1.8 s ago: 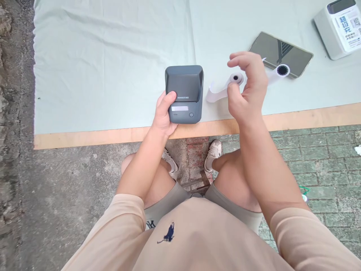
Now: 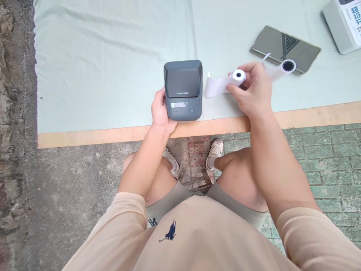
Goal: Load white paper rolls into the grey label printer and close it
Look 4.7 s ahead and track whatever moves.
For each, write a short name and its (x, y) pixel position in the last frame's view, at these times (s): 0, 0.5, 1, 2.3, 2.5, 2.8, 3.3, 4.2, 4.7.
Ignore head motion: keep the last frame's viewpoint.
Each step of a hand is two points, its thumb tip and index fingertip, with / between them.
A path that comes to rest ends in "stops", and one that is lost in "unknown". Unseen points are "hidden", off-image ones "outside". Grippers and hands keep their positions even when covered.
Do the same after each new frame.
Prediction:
grey label printer: (183, 90) (186, 90) (188, 91) (191, 84) (191, 84) (193, 85) (192, 84) stops
white paper roll with small core: (234, 80) (209, 117) (212, 116) (207, 112) (197, 91) (198, 77) (198, 85) (190, 85) (190, 85)
right hand: (226, 87)/(236, 74) (209, 129)/(199, 113) (213, 125)/(204, 121) (207, 117)/(192, 105) (197, 100)/(191, 87) (196, 88)/(191, 72) (198, 88)/(193, 78) (210, 82)/(211, 77) (206, 84)/(211, 79)

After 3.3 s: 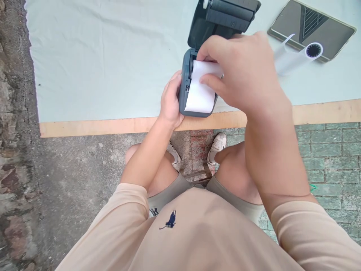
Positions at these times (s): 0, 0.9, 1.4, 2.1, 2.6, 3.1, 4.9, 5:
grey label printer: (199, 71) (197, 69) (198, 69) (197, 68) (200, 70) (200, 70) (192, 68) (192, 68)
white paper roll with small core: (206, 72) (197, 72) (197, 72) (196, 69) (199, 74) (200, 77) (247, 49) (238, 46)
right hand: (205, 76)/(200, 63) (220, 68)/(221, 62) (215, 71)/(221, 65) (204, 77)/(204, 60) (204, 81)/(200, 68) (203, 83)/(206, 78) (247, 42)/(229, 53) (237, 53)/(228, 50)

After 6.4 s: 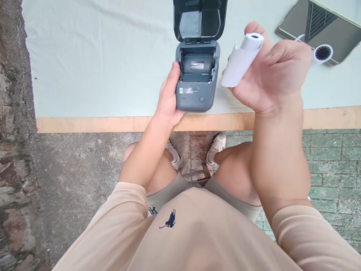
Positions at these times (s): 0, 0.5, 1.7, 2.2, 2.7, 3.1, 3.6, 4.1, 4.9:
grey label printer: (197, 68) (198, 68) (203, 69) (201, 68) (203, 71) (203, 71) (200, 71) (203, 72) (200, 67)
white paper roll with small core: (243, 59) (273, 21) (203, 78) (200, 68) (204, 68) (205, 70) (201, 69) (202, 70) (198, 72)
left hand: (176, 60)/(199, 59) (177, 59)/(198, 67) (195, 72)/(195, 70) (189, 66)/(192, 70) (193, 70)/(194, 72) (193, 71)/(194, 73) (190, 67)/(194, 73) (194, 70)/(197, 72) (192, 73)/(192, 67)
right hand: (254, 56)/(246, 34) (275, 21)/(276, 4) (205, 74)/(202, 81) (211, 78)/(205, 79) (211, 70)/(206, 65) (205, 75)/(207, 68) (208, 64)/(202, 65) (219, 61)/(203, 52) (208, 78)/(201, 84)

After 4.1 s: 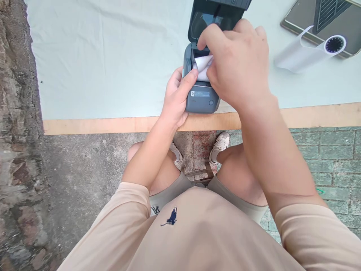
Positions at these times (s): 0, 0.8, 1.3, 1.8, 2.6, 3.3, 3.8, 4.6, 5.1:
grey label printer: (204, 69) (201, 65) (208, 69) (205, 75) (196, 70) (204, 69) (205, 66) (198, 64) (197, 64)
white paper roll with small core: (203, 68) (198, 69) (209, 78) (205, 94) (194, 85) (206, 69) (207, 70) (265, 12) (258, 49)
left hand: (195, 68)/(198, 70) (193, 71)/(193, 64) (203, 92)/(198, 68) (204, 94)/(195, 64) (177, 65)/(188, 70) (179, 64)/(193, 68) (186, 67)/(198, 71) (178, 64)/(195, 68) (178, 63)/(195, 65)
right hand: (220, 57)/(204, 49) (209, 75)/(203, 82) outside (219, 72)/(224, 35) (255, 36)/(231, 35) (242, 12)/(256, 42) (232, 38)/(219, 39) (270, 35)/(254, 12) (244, 64)/(256, 48)

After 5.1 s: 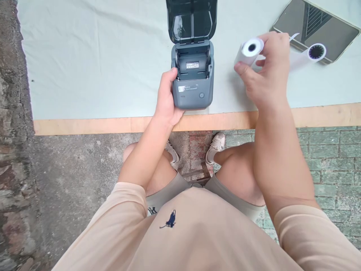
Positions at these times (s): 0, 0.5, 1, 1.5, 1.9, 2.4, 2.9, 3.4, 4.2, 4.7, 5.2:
grey label printer: (192, 66) (194, 67) (195, 66) (195, 67) (199, 70) (199, 71) stops
white paper roll with small core: (248, 54) (264, 44) stops
white paper roll with wide black core: (307, 58) (307, 58) (305, 54) (307, 47) (206, 93) (207, 79) (214, 49) (209, 70) (207, 71) (208, 68) (204, 73)
left hand: (174, 65)/(191, 67) (176, 66)/(191, 70) (176, 64)/(194, 68) (177, 65)/(193, 66) (183, 68)/(190, 76) (189, 73)/(193, 77) (191, 74)/(196, 73) (189, 72)/(195, 74) (189, 71)/(193, 78) (191, 72)/(196, 76) (191, 71)/(194, 75)
right hand: (237, 67)/(247, 53) (312, 64)/(342, 41) (292, 74)/(316, 51) (302, 61)/(322, 37) (215, 100)/(201, 88) (211, 86)/(200, 72) (216, 65)/(207, 40) (217, 71)/(202, 67) (209, 78)/(200, 67) (216, 76)/(205, 62) (208, 76)/(198, 70)

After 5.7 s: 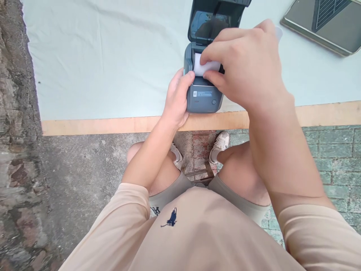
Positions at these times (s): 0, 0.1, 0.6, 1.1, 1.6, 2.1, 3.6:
white paper roll with wide black core: (206, 65) (207, 65) (205, 64) (207, 71) (202, 69) (207, 76) (206, 71)
left hand: (192, 68)/(197, 76) (193, 68)/(197, 76) (192, 67)/(194, 81) (195, 70)/(197, 81) (198, 78)/(195, 71) (206, 90)/(199, 70) (176, 67)/(188, 76)
right hand: (212, 69)/(204, 69) (210, 75)/(205, 68) (213, 63)/(212, 71) (215, 67)/(217, 75) (204, 98)/(199, 96) outside (230, 39)/(218, 44)

